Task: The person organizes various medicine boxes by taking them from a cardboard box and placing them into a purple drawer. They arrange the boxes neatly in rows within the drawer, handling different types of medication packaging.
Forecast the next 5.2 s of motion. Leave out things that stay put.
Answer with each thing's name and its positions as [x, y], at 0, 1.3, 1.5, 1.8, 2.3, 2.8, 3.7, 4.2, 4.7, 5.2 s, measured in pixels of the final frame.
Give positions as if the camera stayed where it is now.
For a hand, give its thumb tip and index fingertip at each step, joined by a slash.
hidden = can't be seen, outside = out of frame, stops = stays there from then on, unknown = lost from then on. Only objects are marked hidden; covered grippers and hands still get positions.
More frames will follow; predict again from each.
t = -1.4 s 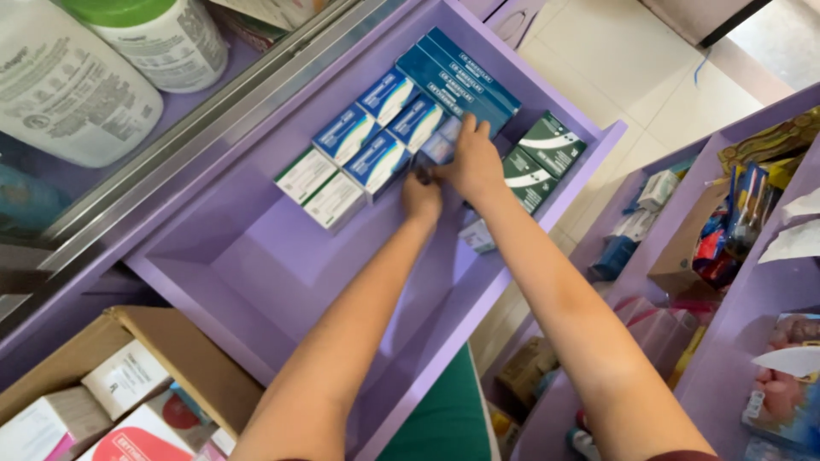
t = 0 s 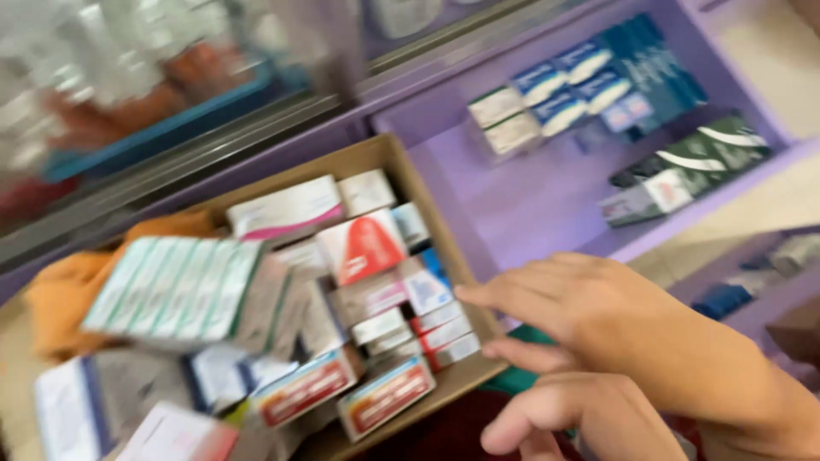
red and white medicine box: [305, 388] [305, 388] [332, 399] [368, 373] [340, 345] [431, 185] [614, 177] [594, 164] [555, 181] [610, 171]
red and white medicine box: [386, 397] [386, 397] [390, 410] [402, 402] [400, 378] [459, 256] [608, 212] [600, 186] [588, 188] [668, 131]
wrapped bundle of white and green boxes: [179, 295] [270, 262] [267, 246] [267, 246] [267, 246] [267, 246] [267, 246] [267, 246] hidden hidden
left hand: [531, 381]/[516, 335] [201, 413]/[184, 378] [280, 455]/[258, 419] [314, 422]/[316, 420] [288, 426]/[301, 346] [369, 228]/[395, 191] [599, 225]/[598, 153] [586, 207]/[582, 146] [541, 182]/[543, 174] [584, 176]/[588, 166]
right hand: [499, 348]/[472, 291] [331, 409]/[320, 365] [384, 439]/[361, 370] [396, 447]/[385, 378] [421, 406]/[398, 317] [498, 277]/[518, 190] [619, 232]/[624, 155] [620, 189]/[607, 132] [630, 176]/[599, 149] [691, 132]/[675, 108]

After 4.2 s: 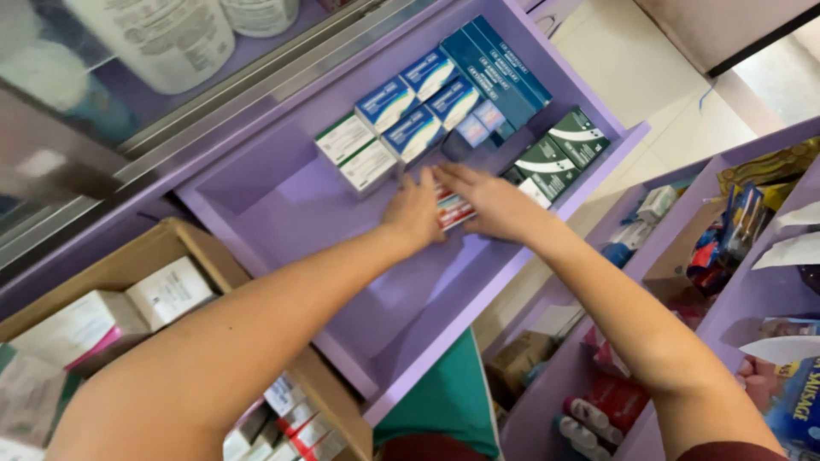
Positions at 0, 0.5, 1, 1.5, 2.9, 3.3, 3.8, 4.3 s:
red and white medicine box: [445, 193] [418, 206] [469, 186] [464, 178] [467, 178] [469, 179] [467, 180] [462, 179]
red and white medicine box: [456, 214] [445, 214] [510, 141] [496, 153] [498, 153] [504, 153] stops
left hand: [443, 243]/[427, 178] [397, 218]/[399, 208] [441, 204]/[443, 191] [438, 200]/[441, 183] [445, 203]/[445, 180] [447, 205]/[446, 179] [441, 197]/[443, 179] [438, 193]/[439, 177]
right hand: [465, 229]/[436, 173] [475, 209]/[437, 187] [527, 151]/[507, 127] [486, 170]/[494, 143] [482, 186]/[523, 125] [486, 189]/[528, 138] [486, 188]/[526, 132] [488, 184]/[525, 143]

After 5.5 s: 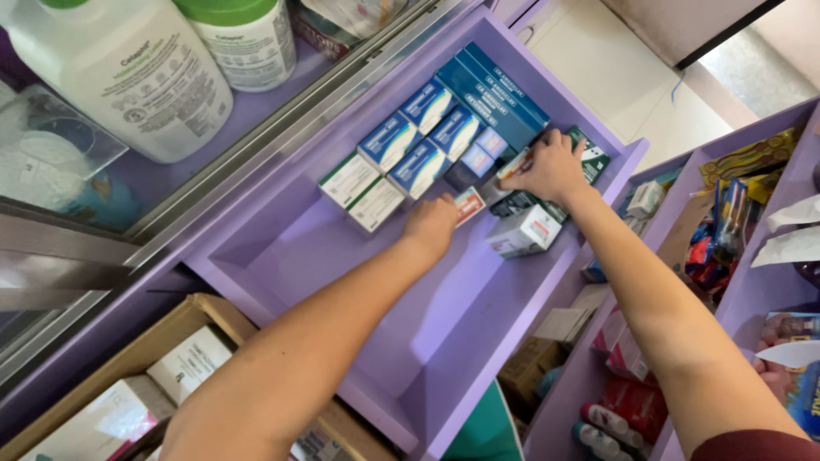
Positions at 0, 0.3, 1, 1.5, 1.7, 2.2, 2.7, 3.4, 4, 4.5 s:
red and white medicine box: [466, 205] [468, 206] [470, 205] [469, 207] [470, 205] [472, 205] [475, 208] hidden hidden [464, 307]
red and white medicine box: [514, 166] [513, 168] [514, 166] [517, 164] [518, 162] [512, 170] [507, 179] [489, 200] [479, 244] [507, 252]
left hand: [440, 219]/[442, 208] [442, 219]/[443, 209] [444, 215]/[445, 206] [443, 217]/[445, 208] [442, 217]/[445, 208] [445, 213]/[447, 205] [446, 222]/[447, 207] [484, 232]/[465, 203] [470, 271]/[452, 250] [501, 265]/[472, 253]
right hand: [499, 188]/[539, 152] [499, 192]/[539, 143] [500, 186]/[538, 150] [503, 186]/[537, 151] [502, 183]/[538, 151] [498, 196]/[534, 150] [497, 211]/[533, 163] [510, 194]/[506, 185] [541, 200]/[539, 180] [541, 206]/[535, 186]

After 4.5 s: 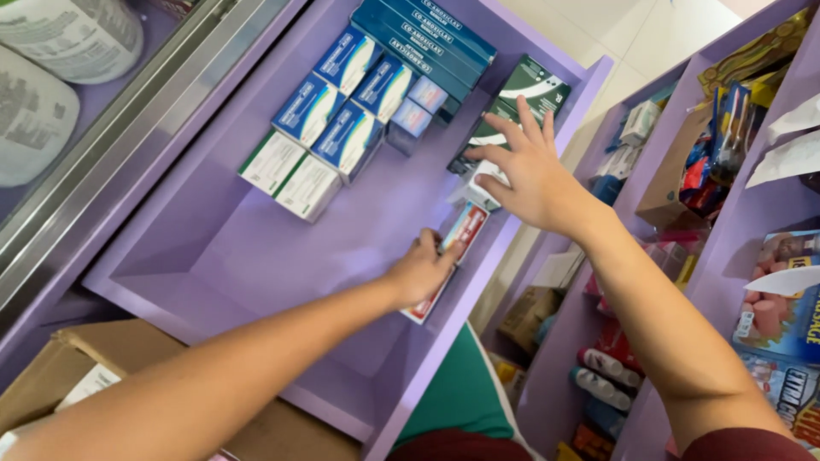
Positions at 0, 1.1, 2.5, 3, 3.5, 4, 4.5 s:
red and white medicine box: [424, 300] [404, 325] stops
red and white medicine box: [466, 229] [446, 263] stops
wrapped bundle of white and green boxes: hidden hidden outside outside [272, 455] [399, 215] [394, 35]
left hand: [457, 248]/[428, 237] [392, 299]/[372, 264] outside outside outside/[196, 402] [361, 223]/[321, 181] [372, 54]/[325, 31]
right hand: [482, 182]/[471, 159] [447, 297]/[424, 270] outside outside [345, 454]/[323, 323] [453, 214]/[439, 184] [433, 28]/[431, 19]

